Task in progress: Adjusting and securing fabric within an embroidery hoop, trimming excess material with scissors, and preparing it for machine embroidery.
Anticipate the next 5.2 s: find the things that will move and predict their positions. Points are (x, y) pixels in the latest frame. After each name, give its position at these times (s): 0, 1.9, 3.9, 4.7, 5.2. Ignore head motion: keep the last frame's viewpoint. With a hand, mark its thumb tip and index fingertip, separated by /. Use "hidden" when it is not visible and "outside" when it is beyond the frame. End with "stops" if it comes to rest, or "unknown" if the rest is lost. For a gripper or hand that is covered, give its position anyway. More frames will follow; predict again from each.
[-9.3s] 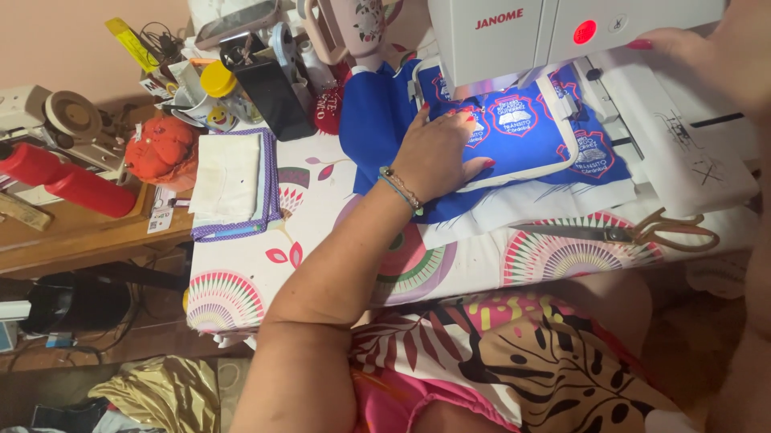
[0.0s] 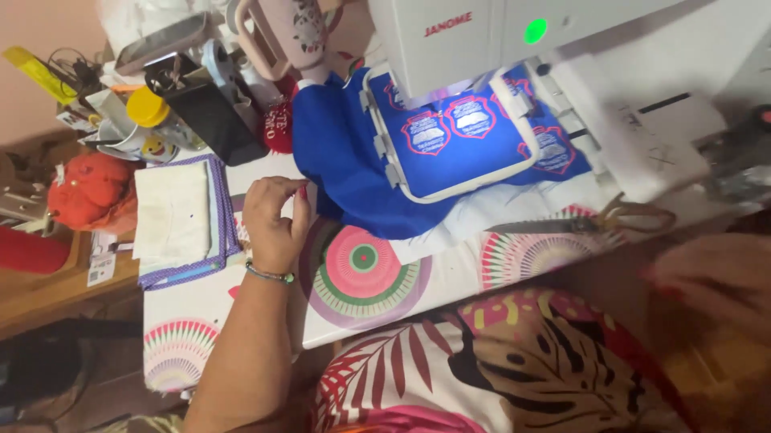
gold-handled scissors: (593, 224) (613, 169) (644, 249) (577, 228) (552, 234)
left hand: (300, 189)/(306, 185) (426, 130)/(438, 137) (388, 163)/(396, 154) (246, 360)/(245, 359) (260, 425)/(269, 406)
right hand: (668, 266)/(646, 258) (653, 184)/(655, 164) (683, 272)/(659, 252) (617, 215)/(597, 216) (567, 224)/(558, 223)

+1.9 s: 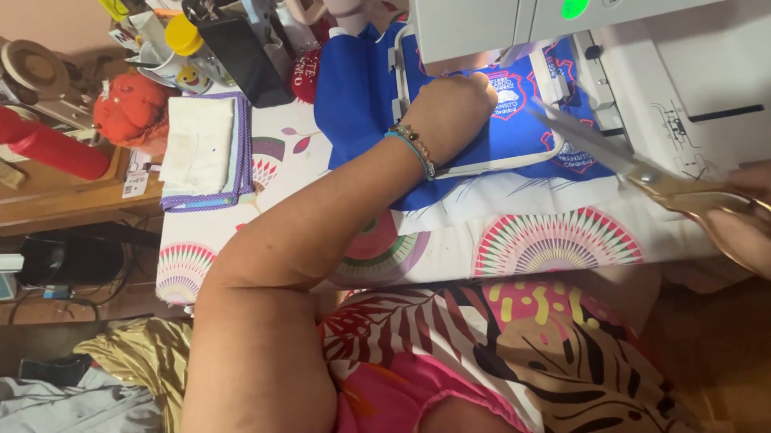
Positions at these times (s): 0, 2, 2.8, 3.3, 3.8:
gold-handled scissors: (657, 183) (667, 276) (599, 239) (567, 241) (578, 237)
left hand: (456, 105)/(467, 115) (401, 135)/(411, 127) (242, 298)/(241, 297) (252, 356)/(263, 342) (296, 278)/(307, 271)
right hand: (698, 208)/(708, 186) (704, 309)/(684, 282) (647, 234)/(625, 230) (585, 234)/(576, 230) (584, 247)/(584, 231)

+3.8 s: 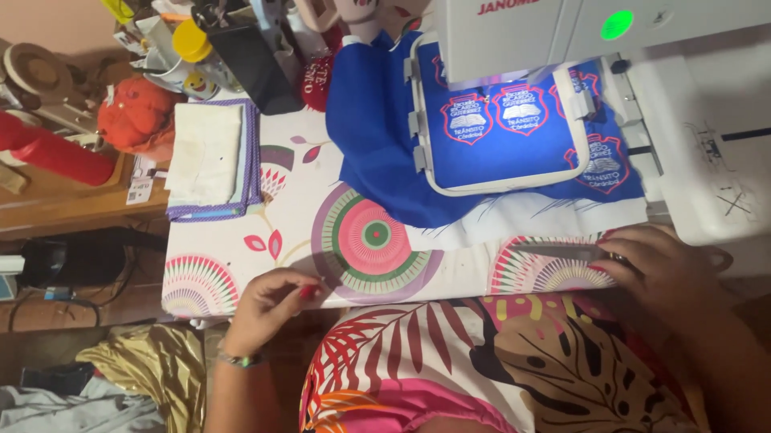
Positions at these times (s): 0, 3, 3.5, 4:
gold-handled scissors: (596, 253) (617, 252) stops
left hand: (306, 292)/(317, 284) (354, 264)/(361, 246) (354, 263)/(361, 246) (348, 262)/(356, 247)

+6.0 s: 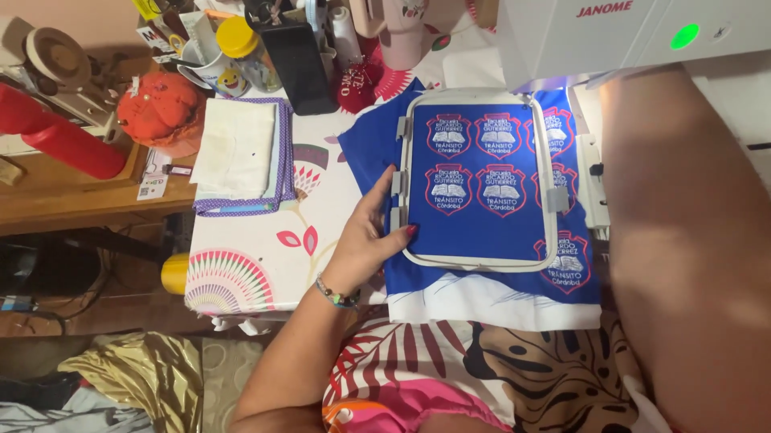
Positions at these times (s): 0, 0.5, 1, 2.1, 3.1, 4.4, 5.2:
blue embroidered fabric with white backing: (470, 207) (455, 231) (452, 245) (322, 249) (312, 252) stops
white embroidery hoop top frame: (477, 180) (456, 203) (459, 211) (345, 219) (337, 220) stops
embroidery hoop base with mounting bracket: (592, 183) (572, 204) hidden (428, 206) (420, 202) stops
gray hoop clip: (557, 200) (535, 223) (538, 235) (400, 232) hidden hidden hidden
gray hoop clip: (401, 127) (377, 150) (376, 161) (282, 185) (275, 182) hidden hidden
gray hoop clip: (396, 183) (372, 208) (380, 218) (279, 233) hidden hidden hidden
gray hoop clip: (396, 218) (373, 245) (384, 256) hidden hidden hidden hidden
left hand: (415, 231)/(393, 167) (389, 257)/(364, 194) (399, 270)/(378, 212) (290, 264)/(279, 229) (267, 213)/(267, 227) (284, 247)/(270, 262) (267, 243)/(245, 253)

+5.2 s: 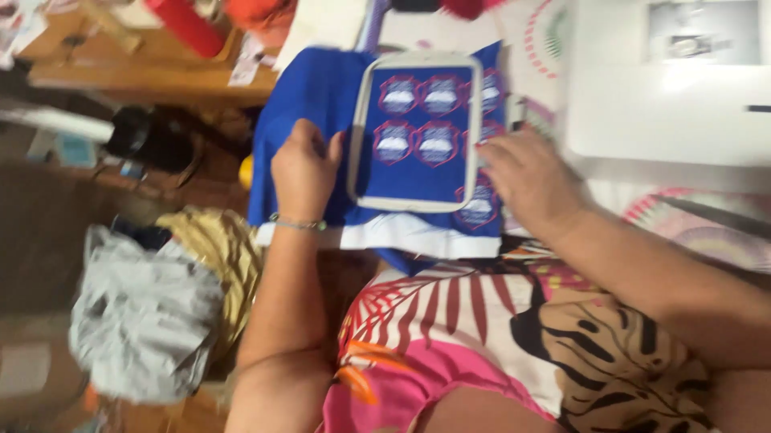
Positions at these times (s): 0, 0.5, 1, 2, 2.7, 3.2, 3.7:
blue embroidered fabric with white backing: (388, 156) (388, 156) (388, 156) (388, 156) (388, 156) (380, 148) (377, 145)
white embroidery hoop top frame: (417, 132) (417, 132) (417, 132) (411, 120) (606, 96) hidden hidden
left hand: (340, 139)/(318, 143) (730, 98)/(726, 78) (467, 109)/(485, 76) (345, 116)/(341, 119) outside (421, 211)/(438, 157) (414, 245)/(430, 178)
right hand: (487, 168)/(478, 149) outside (653, 150)/(646, 145) (399, 219)/(413, 184) (712, 192)/(638, 188) unknown

